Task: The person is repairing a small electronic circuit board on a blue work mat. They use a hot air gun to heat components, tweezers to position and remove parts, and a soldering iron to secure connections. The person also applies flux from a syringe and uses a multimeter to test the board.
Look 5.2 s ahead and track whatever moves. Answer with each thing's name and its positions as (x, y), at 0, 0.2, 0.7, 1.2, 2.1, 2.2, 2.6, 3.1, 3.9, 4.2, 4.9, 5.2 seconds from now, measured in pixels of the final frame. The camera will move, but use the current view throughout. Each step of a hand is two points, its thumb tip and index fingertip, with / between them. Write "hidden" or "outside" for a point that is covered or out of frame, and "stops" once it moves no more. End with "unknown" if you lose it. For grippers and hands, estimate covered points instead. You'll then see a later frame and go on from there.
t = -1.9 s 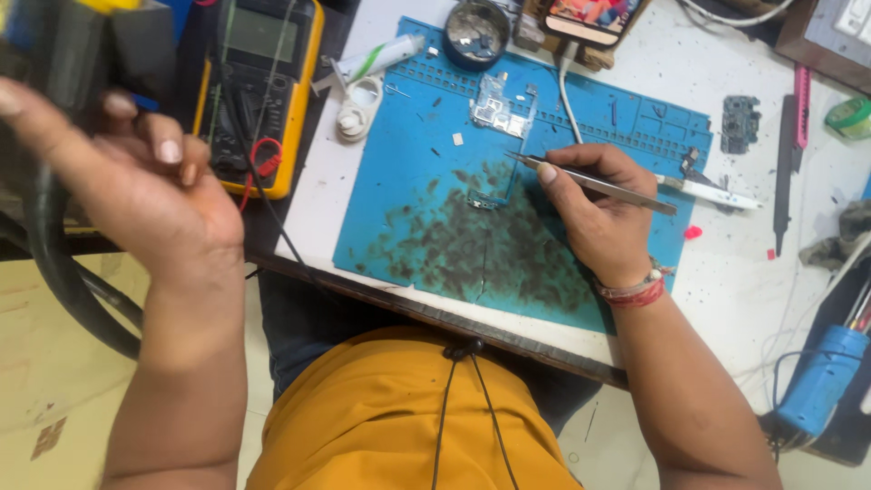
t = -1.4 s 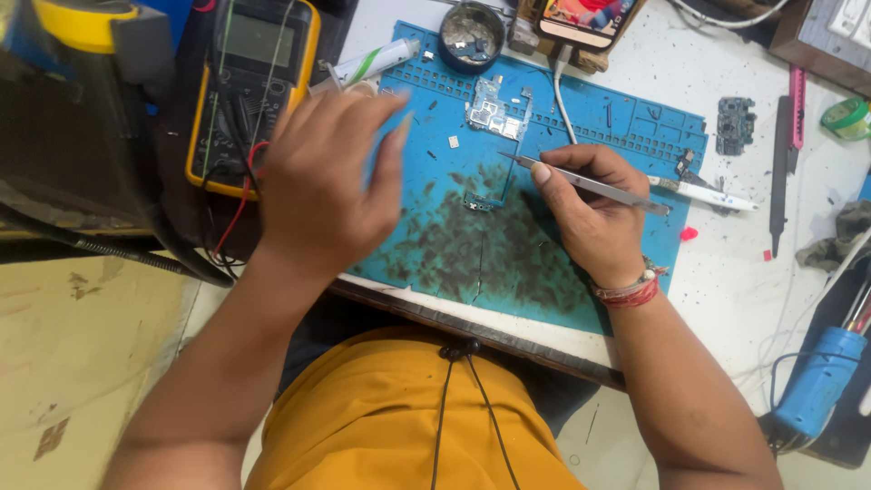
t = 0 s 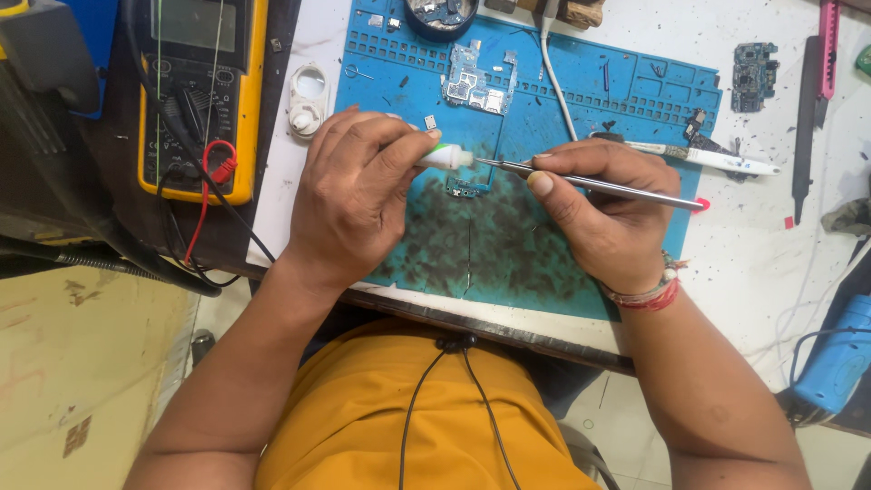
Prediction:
metal tweezers: (593, 185) (591, 190) (585, 170) (612, 158) (627, 144) (618, 149) (617, 149) (586, 201) (597, 191) (598, 189) (628, 168) (666, 183)
white and green flux syringe: (425, 152) (425, 155) (429, 156) (396, 114) (397, 123) (391, 125) (430, 157) (439, 165) (445, 167) (446, 166) (415, 131) (351, 91)
left hand: (419, 162)/(432, 137) (418, 163)/(433, 140) (424, 167)/(431, 133) (424, 164)/(417, 116) (422, 161)/(396, 112) (400, 142)/(377, 104) (438, 180)/(421, 146) (443, 180)/(430, 154) (442, 181)/(434, 141) (444, 178)/(434, 150) (409, 148)/(396, 122) (391, 142)/(364, 107)
right hand: (536, 178)/(544, 161) (532, 183)/(540, 168) (551, 176)/(549, 153) (591, 165)/(586, 144) (583, 146)/(594, 109) (579, 147)/(583, 115) (580, 149)/(585, 117) (549, 206)/(551, 178) (554, 192)/(558, 174) (556, 189)/(559, 167) (610, 176)/(605, 149) (622, 184)/(625, 160)

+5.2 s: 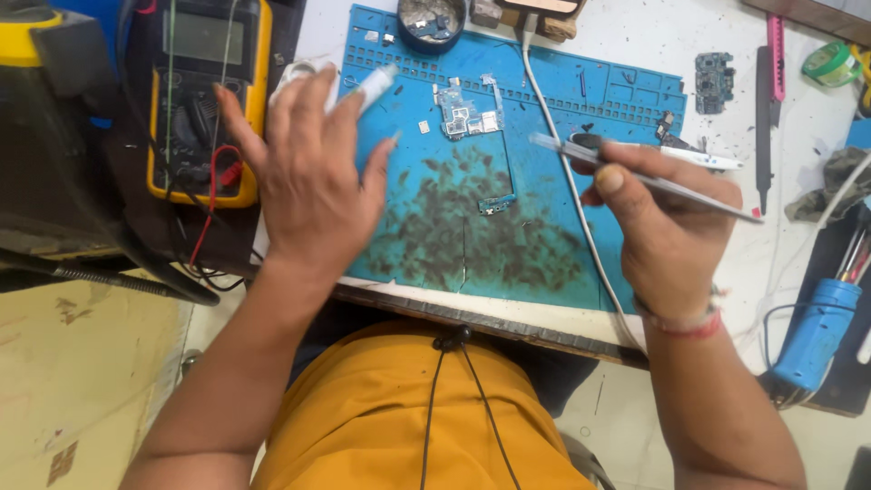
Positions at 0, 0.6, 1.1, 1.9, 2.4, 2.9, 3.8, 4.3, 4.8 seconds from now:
metal tweezers: (646, 181) (565, 257) (582, 255) (619, 165) (561, 128) (543, 141) (555, 142) (535, 133) (538, 132)
white and green flux syringe: (357, 99) (376, 111) stops
left hand: (395, 146)/(370, 113) (486, 237)/(473, 217) (487, 236)/(471, 220) (490, 244)/(475, 220) (489, 246)/(476, 216) (486, 235)/(476, 214) stops
right hand: (607, 182)/(609, 161) (533, 240)/(540, 227) (548, 242)/(553, 228) (580, 157)/(585, 143) (523, 122)/(527, 106) (502, 138)/(507, 124) (508, 135)/(511, 121) (498, 131)/(503, 112) (499, 127)/(504, 108)

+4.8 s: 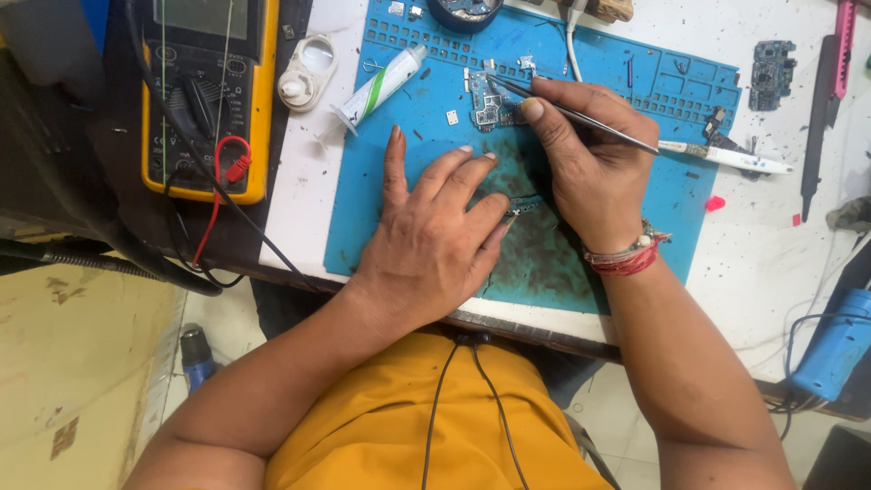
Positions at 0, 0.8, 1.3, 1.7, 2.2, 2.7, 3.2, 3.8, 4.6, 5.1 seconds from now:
metal tweezers: (574, 116) (568, 119) (571, 117) (643, 133) (599, 257) (587, 264) (592, 263) (613, 180) (581, 151) (719, 126)
blue circuit board with silver shields and long arm: (502, 108) (502, 108) (502, 108) (502, 108) (502, 108) (502, 108) (502, 108) (516, 97) (489, 136) (487, 141)
right hand: (529, 107)/(537, 84) (524, 111)/(534, 86) (527, 110)/(536, 83) (587, 121)/(595, 94) (572, 240)/(584, 223) (555, 238)/(566, 224) (560, 238)/(572, 224) (559, 190)/(586, 162) (568, 156)/(562, 142) (652, 167)/(811, 122)

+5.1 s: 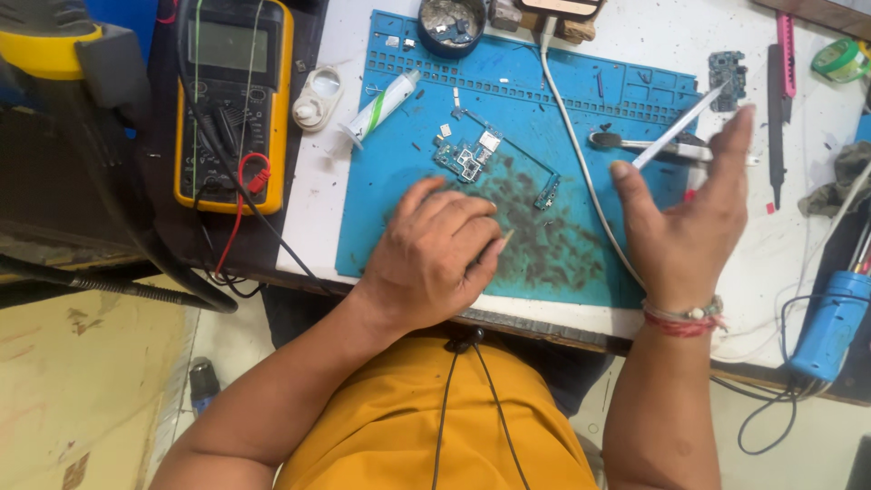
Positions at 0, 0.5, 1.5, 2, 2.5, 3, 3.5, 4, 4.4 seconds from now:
metal tweezers: (672, 132) (641, 125) stops
dark-handled soldering iron: hidden hidden hidden (676, 241) (714, 280) (631, 297) stops
left hand: (499, 244)/(492, 231) (512, 287)/(477, 287) (435, 183)/(298, 72) outside/(684, 416) (514, 264)/(512, 248) (509, 241)/(505, 204) (507, 238)/(484, 192) (506, 237)/(481, 185) (506, 237)/(481, 185)
right hand: (621, 171)/(742, 118) (655, 168)/(702, 147) (641, 190)/(675, 170) (667, 220)/(689, 206) (712, 232)/(706, 224) (591, 264)/(605, 254) (576, 262)/(590, 255) (575, 265)/(588, 257) (582, 265)/(599, 258)

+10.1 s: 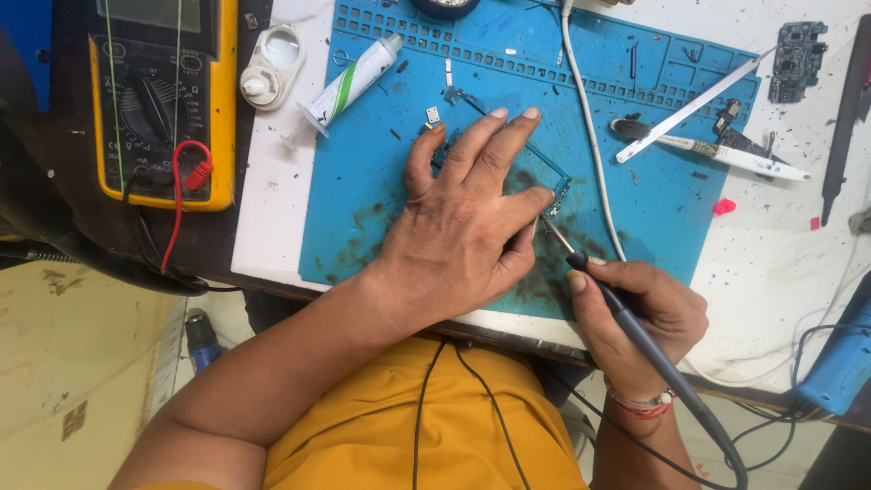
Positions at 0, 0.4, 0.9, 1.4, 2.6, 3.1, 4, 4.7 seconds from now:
blue circuit board with silver shields and long arm: (472, 143) (472, 143) (472, 143) (472, 143) (477, 139) (473, 131) (507, 110) (497, 107)
dark-handled soldering iron: (633, 327) (633, 326) (635, 327) (635, 326) (656, 328) (660, 325) (655, 324) (564, 309)
left hand: (530, 238)/(539, 200) (531, 238)/(540, 197) (529, 239)/(542, 198) (530, 237)/(540, 197) (535, 240)/(541, 197) (542, 231)/(534, 199) (459, 247)/(476, 220) (446, 255)/(441, 232)
right hand: (580, 272)/(597, 263) (580, 272)/(597, 263) (582, 271)/(598, 262) (584, 271)/(599, 262) (611, 267)/(629, 257) (620, 263)/(639, 250) (615, 258)/(636, 246) (502, 253)/(518, 248)

